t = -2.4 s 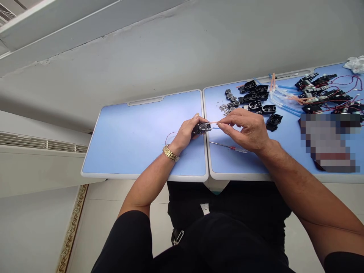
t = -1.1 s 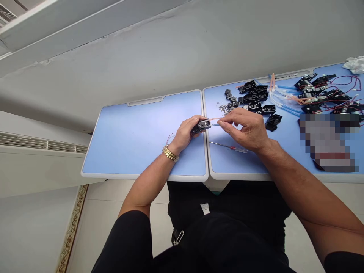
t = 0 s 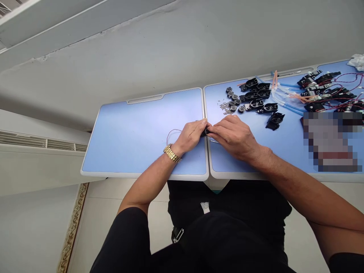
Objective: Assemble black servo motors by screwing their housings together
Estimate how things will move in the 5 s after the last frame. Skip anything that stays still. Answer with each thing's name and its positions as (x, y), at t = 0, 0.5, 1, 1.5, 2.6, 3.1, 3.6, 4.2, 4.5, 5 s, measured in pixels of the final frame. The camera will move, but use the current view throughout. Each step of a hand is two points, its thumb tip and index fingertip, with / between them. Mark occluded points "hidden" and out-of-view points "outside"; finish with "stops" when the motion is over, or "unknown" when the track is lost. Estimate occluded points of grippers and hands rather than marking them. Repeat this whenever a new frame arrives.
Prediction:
black servo motor with wires and orange and blue tubes: (205, 131) (204, 136) (206, 138) (205, 132) (210, 129) stops
left hand: (209, 119)/(213, 134) (210, 118)/(211, 140) (209, 119)/(213, 139) (206, 120)/(210, 133) (206, 125)/(214, 126) (214, 131)/(218, 126) (213, 129)/(219, 132) (212, 127)/(218, 132) stops
right hand: (209, 133)/(208, 136) (208, 138)/(208, 143) (213, 137)/(209, 137) (213, 136)/(210, 126) (217, 133)/(212, 118) (217, 131)/(214, 124) (216, 133)/(213, 132) (215, 134)/(210, 132) (214, 134)/(212, 135) (213, 131)/(216, 135)

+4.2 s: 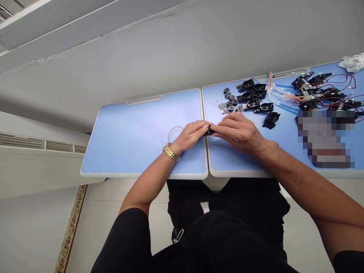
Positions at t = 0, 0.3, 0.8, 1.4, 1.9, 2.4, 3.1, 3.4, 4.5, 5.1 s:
black servo motor with wires and orange and blue tubes: (209, 131) (209, 130) (209, 129) (212, 128) (212, 127) (202, 119) (192, 110) (188, 108) (198, 113) (199, 114)
small screwdriver with clear and red handle: (227, 146) (227, 146) (227, 146) (227, 146) (227, 146) (227, 146) (228, 147) (237, 130) (240, 92) (240, 93)
left hand: (210, 126)/(216, 131) (212, 126)/(216, 132) (212, 124)/(216, 130) (209, 125)/(218, 124) (211, 126)/(216, 123) (203, 118)/(206, 116) (192, 108)/(194, 109) (188, 106)/(191, 108) (198, 112)/(199, 114) (199, 113)/(200, 114)
right hand: (214, 133)/(209, 131) (212, 133)/(211, 134) (211, 130)/(214, 134) (225, 119)/(218, 113) (219, 125)/(215, 124) (245, 100)/(241, 99) (234, 149)/(236, 146) (244, 133)/(247, 132) (245, 91)/(244, 89) (244, 91)/(243, 89)

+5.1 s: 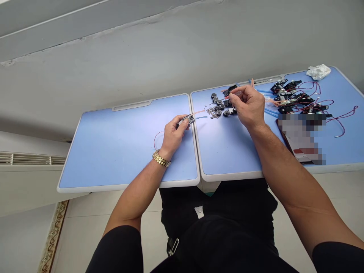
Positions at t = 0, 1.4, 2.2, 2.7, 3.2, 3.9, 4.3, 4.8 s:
black servo motor with wires and orange and blue tubes: (189, 120) (190, 122) (196, 140) (195, 138) (195, 138) (210, 132) (212, 132) (213, 131)
small screwdriver with clear and red handle: (226, 99) (227, 99) (221, 107) (217, 113) (227, 103) (237, 99) hidden hidden
left hand: (189, 119)/(190, 120) (191, 121)/(192, 120) (199, 129)/(198, 121) (199, 128)/(198, 132) (201, 124)/(197, 132) (218, 119)/(211, 122) stops
right hand: (230, 98)/(229, 96) (230, 97)/(230, 95) (223, 100)/(229, 101) (217, 106)/(223, 107) (228, 93)/(232, 98) (229, 102)/(240, 103) (294, 139)/(296, 123) (288, 155)/(323, 148)

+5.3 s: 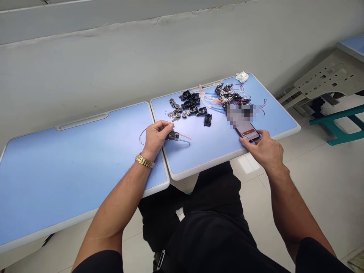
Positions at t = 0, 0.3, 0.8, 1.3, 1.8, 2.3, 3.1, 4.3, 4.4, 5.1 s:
small screwdriver with clear and red handle: hidden hidden hidden hidden hidden (179, 137) (180, 138) (184, 137) (184, 137) (183, 116)
smartphone with lit screen: (244, 126) (248, 123) (253, 115) (251, 113) stops
right hand: (241, 138)/(257, 133) (244, 135)/(260, 130) (250, 126)/(264, 122) (244, 122)/(254, 112) (171, 128)/(172, 124) (173, 125)/(173, 128) (173, 125)/(177, 132) (178, 126)/(180, 133) (178, 126)/(180, 132) (181, 124)/(181, 122)

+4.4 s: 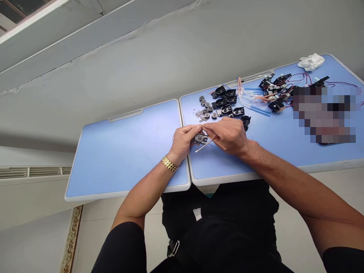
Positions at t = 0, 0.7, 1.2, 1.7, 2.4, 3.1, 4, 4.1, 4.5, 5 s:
black servo motor with wires and orange and blue tubes: (200, 139) (196, 136) (193, 135) (193, 136) (194, 136) stops
small screwdriver with clear and red handle: (211, 141) (213, 116) (221, 117) (223, 114) (223, 114) (222, 116) (225, 123) (225, 124) (223, 125) (221, 125)
left hand: (204, 125)/(202, 133) (199, 121)/(198, 130) (197, 120)/(195, 128) (197, 121)/(195, 129) (198, 121)/(196, 129) (197, 120)/(196, 127) (189, 115)/(197, 126) (190, 115)/(197, 126) stops
right hand: (206, 128)/(207, 134) (210, 126)/(210, 123) (218, 117)/(223, 117) (226, 110)/(228, 113) (226, 110)/(227, 113) (223, 117)/(223, 115) (226, 119)/(229, 122) (224, 120)/(228, 123) (222, 122)/(227, 126) (221, 123)/(225, 128)

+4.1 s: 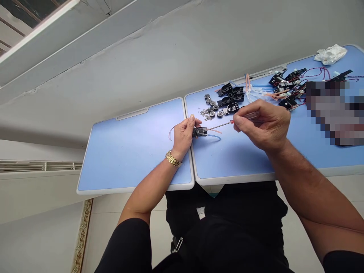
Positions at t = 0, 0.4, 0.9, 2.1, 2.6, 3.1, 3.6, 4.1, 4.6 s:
small screwdriver with clear and red handle: (230, 123) (228, 124) (227, 125) (225, 127) (208, 124) (199, 122) (200, 115) (202, 115) (198, 122)
right hand: (230, 119)/(234, 122) (228, 121)/(232, 125) (227, 122)/(231, 127) (224, 127)/(227, 132) (211, 123)/(209, 127) (197, 117)/(200, 121) (193, 115)/(199, 116) (192, 117)/(209, 116) (192, 118)/(201, 124)

